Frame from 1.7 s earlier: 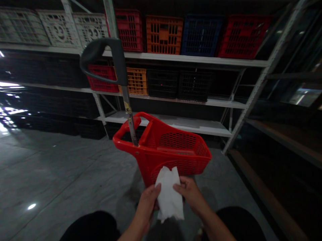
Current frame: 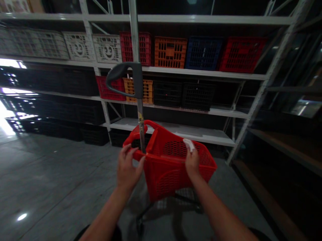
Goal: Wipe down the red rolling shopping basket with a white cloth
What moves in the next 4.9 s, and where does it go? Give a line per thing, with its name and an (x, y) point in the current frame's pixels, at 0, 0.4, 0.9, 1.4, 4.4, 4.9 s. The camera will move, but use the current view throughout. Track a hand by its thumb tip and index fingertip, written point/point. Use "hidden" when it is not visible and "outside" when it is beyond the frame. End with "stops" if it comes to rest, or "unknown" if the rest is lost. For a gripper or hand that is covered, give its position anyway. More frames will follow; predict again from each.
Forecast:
red rolling shopping basket: (174, 164) (172, 164) (173, 164) (171, 164) hidden (162, 155)
white cloth: (189, 145) (175, 164) (166, 160) (154, 157) (174, 178) (163, 181)
left hand: (145, 160)/(140, 151) (145, 153)/(139, 152) (142, 150)/(138, 150) (138, 148)/(133, 149) unknown
right hand: (185, 154)/(184, 147) (179, 170)/(172, 161) (171, 166)/(164, 156) (159, 163)/(154, 153) (179, 187)/(173, 177) (163, 196)/(160, 182)

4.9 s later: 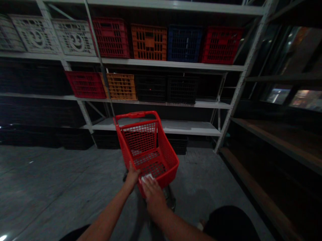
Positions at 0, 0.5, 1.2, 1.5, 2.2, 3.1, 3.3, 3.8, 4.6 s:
red rolling shopping basket: (147, 153) (148, 161) (144, 162) (143, 161) (142, 163) (140, 166) (139, 166) (139, 161) (136, 168)
white cloth: (147, 179) (183, 160) (166, 157) (164, 181) (158, 185) (157, 158) (159, 151) (142, 164) (188, 139)
left hand: (140, 169)/(137, 159) (133, 171)/(132, 159) (158, 181)/(153, 189) (155, 182)/(150, 190) (148, 186)/(144, 193) (129, 196)/(124, 203) (121, 191)/(118, 199) (132, 176)/(128, 179) (151, 159)/(149, 162)
right hand: (147, 193)/(143, 181) (189, 168)/(181, 157) (171, 163)/(164, 156) (169, 189)/(160, 180) (161, 198)/(152, 189) (160, 164)/(154, 159) (163, 154)/(157, 150) (145, 170)/(140, 163) (182, 147)/(178, 141)

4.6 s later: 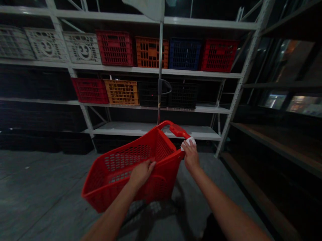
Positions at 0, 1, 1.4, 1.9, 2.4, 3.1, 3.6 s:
red rolling shopping basket: (138, 173) (138, 175) (138, 173) (137, 171) (140, 162) (144, 157) (143, 155)
white cloth: (189, 143) (190, 147) (182, 150) (190, 156) (182, 151) (175, 153) (174, 142)
left hand: (154, 164)/(151, 166) (161, 162)/(154, 170) (162, 160)/(154, 168) (157, 162)/(151, 168) (165, 163)/(164, 160) (159, 159)/(159, 164) (169, 164)/(164, 159)
right hand: (184, 151)/(179, 146) (187, 156)/(190, 146) (181, 158)/(184, 148) (193, 162)/(192, 152) (185, 159)/(176, 156) (183, 158)/(174, 153) (172, 151)/(166, 145)

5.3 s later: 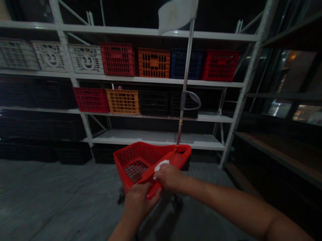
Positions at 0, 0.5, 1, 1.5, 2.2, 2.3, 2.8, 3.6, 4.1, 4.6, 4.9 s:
red rolling shopping basket: (147, 169) (150, 167) (150, 167) (150, 169) (145, 172) (145, 172) (143, 175) (147, 170) stops
white cloth: hidden (188, 151) (179, 165) (174, 154) (167, 155) (166, 156) (176, 162) (186, 159) (184, 157) (182, 159) (182, 152)
left hand: (157, 189)/(153, 186) (163, 185)/(157, 183) (163, 185)/(159, 182) (152, 185)/(148, 180) (147, 184)/(135, 186) (148, 183)/(135, 185) (146, 182)/(134, 183) (144, 178)/(134, 179) (145, 177)/(135, 180) (134, 175)/(128, 171) (127, 169)/(125, 159)

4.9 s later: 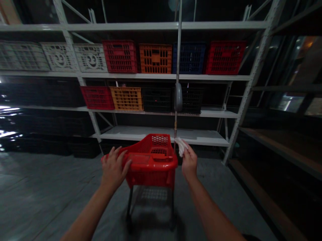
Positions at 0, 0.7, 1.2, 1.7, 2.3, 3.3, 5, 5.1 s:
red rolling shopping basket: (150, 162) (147, 167) (147, 166) (154, 166) (160, 170) (158, 175) (153, 174) (156, 172)
white cloth: (181, 146) (168, 162) (157, 133) (158, 168) (154, 174) (159, 160) (138, 148) (138, 158)
left hand: (130, 161)/(128, 152) (168, 181)/(161, 178) (156, 185)/(146, 182) (143, 186)/(140, 182) (143, 176)/(133, 181) (133, 173)/(126, 177) (132, 176)/(126, 182) (133, 175)/(127, 180)
right hand: (185, 148)/(183, 139) (165, 160)/(164, 161) (153, 134)/(152, 137) (159, 170)/(154, 165) (161, 180)/(153, 170) (163, 162)/(156, 156) (137, 151)/(135, 153) (139, 161)/(135, 161)

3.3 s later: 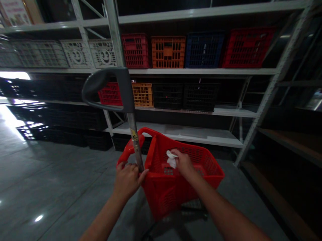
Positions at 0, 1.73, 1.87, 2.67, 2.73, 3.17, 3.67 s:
red rolling shopping basket: (172, 174) (165, 171) (169, 169) (180, 174) (180, 175) (178, 174) (179, 172)
white cloth: (172, 159) (150, 144) (150, 154) (185, 172) (170, 170) (192, 172) (226, 175)
left hand: (147, 170)/(140, 173) (146, 173)/(140, 178) (147, 172)/(141, 176) (147, 163)/(141, 167) (147, 163)/(140, 166) (145, 161)/(138, 163) (131, 154)/(129, 147)
right hand: (176, 160)/(169, 154) (149, 148)/(147, 149) (151, 157)/(147, 158) (191, 183)/(184, 169) (176, 180)/(170, 168) (199, 182)/(190, 170) (233, 182)/(230, 171)

